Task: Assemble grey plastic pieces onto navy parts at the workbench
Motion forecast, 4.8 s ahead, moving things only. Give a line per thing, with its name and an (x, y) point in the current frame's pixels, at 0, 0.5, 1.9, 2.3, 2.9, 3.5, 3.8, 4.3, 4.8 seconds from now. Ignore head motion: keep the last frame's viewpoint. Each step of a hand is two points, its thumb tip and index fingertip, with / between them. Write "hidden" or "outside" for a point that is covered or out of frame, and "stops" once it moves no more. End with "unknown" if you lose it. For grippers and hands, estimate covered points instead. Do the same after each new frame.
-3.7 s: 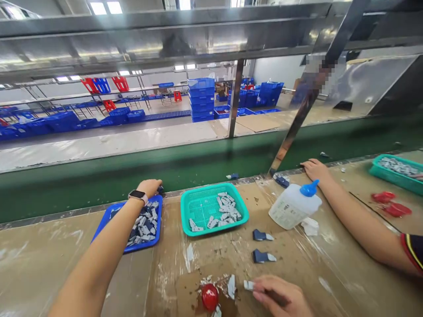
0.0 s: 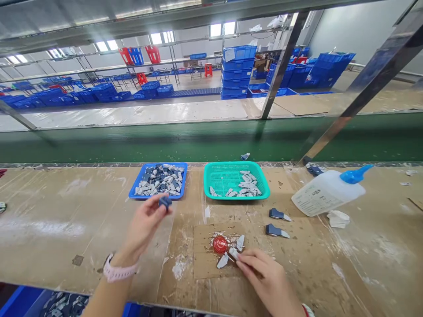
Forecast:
navy plastic part: (165, 203) (220, 263) hidden hidden hidden hidden hidden hidden hidden
navy plastic part: (245, 157) (245, 157) (245, 157) (245, 157) (214, 140) (157, 241) (202, 262) (234, 267) (227, 267)
grey plastic piece: hidden hidden hidden hidden (245, 195) (232, 254) (239, 250) (240, 263) (236, 258)
left hand: (168, 206)/(167, 198) (236, 275)/(234, 254) unknown
right hand: (240, 263)/(234, 262) (244, 270)/(239, 264) (209, 190)/(208, 191) (209, 190)/(210, 188) (251, 194)/(241, 192) (240, 261)/(233, 262) (246, 255)/(241, 252) (253, 272)/(245, 269) (246, 280)/(241, 288)

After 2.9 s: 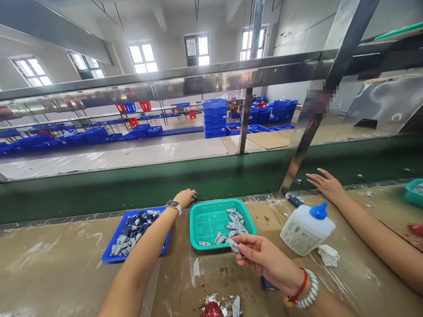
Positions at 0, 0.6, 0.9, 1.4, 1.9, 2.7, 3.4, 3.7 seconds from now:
navy plastic part: (194, 197) outside outside outside outside outside outside outside
grey plastic piece: (234, 246) outside outside outside outside outside outside outside
left hand: (201, 186)/(199, 182) outside outside outside outside outside outside outside
right hand: (238, 246)/(230, 242) outside outside outside outside outside outside outside

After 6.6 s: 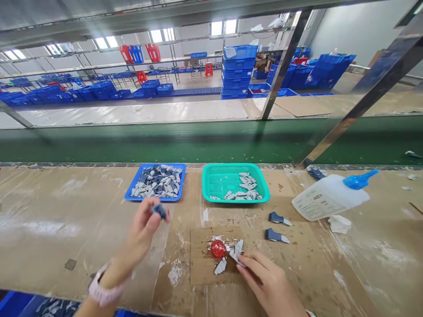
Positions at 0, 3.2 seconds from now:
left hand: (161, 210)/(165, 208) (271, 141)/(265, 141)
right hand: (243, 267)/(236, 260) (262, 248)/(256, 247)

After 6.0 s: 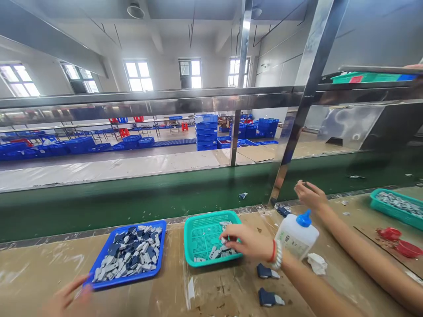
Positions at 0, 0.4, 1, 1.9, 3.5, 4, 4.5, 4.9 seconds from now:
navy plastic part: (243, 195) (242, 192) (213, 200) outside hidden hidden hidden hidden
grey plastic piece: (223, 240) hidden hidden outside hidden hidden hidden hidden
navy plastic part: hidden hidden (262, 200) (262, 200) (262, 200) (262, 200) (227, 198) (188, 215)
grey plastic piece: hidden hidden hidden hidden hidden (240, 276) (242, 310) outside
right hand: (225, 245)/(222, 245) outside/(386, 154) unknown

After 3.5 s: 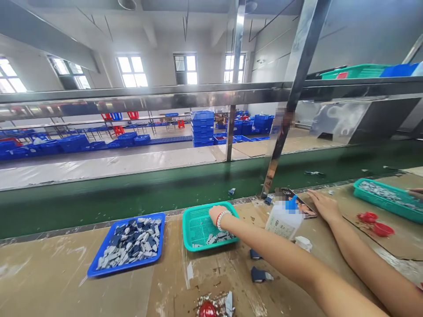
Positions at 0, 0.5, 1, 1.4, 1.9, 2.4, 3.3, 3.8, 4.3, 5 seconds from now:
navy plastic part: (231, 192) (231, 192) (226, 188) (190, 207) outside outside hidden hidden hidden hidden
grey plastic piece: hidden (234, 256) (235, 285) outside outside outside hidden hidden hidden hidden
navy part with grey tip: (260, 276) (260, 276) (260, 276) (260, 276) (260, 276) (260, 276) (260, 276) (260, 276) (260, 276) (226, 287)
grey plastic piece: hidden hidden hidden hidden hidden hidden hidden hidden (242, 308) outside
right hand: (300, 188)/(295, 185) (235, 259)/(237, 261) unknown

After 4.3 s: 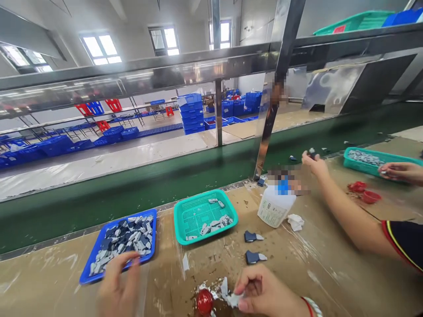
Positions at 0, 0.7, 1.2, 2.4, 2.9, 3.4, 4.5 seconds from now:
navy part with grey tip: (254, 257) (219, 279) (177, 305) outside hidden hidden hidden
grey plastic piece: (233, 300) outside outside hidden hidden hidden hidden
navy part with grey tip: (252, 237) (252, 237) (252, 237) (252, 237) (252, 237) (252, 237) outside
grey plastic piece: hidden hidden hidden hidden hidden (218, 243) (255, 316)
right hand: (236, 309)/(235, 298) outside outside outside (206, 213)/(207, 206) (215, 235)/(212, 235) outside

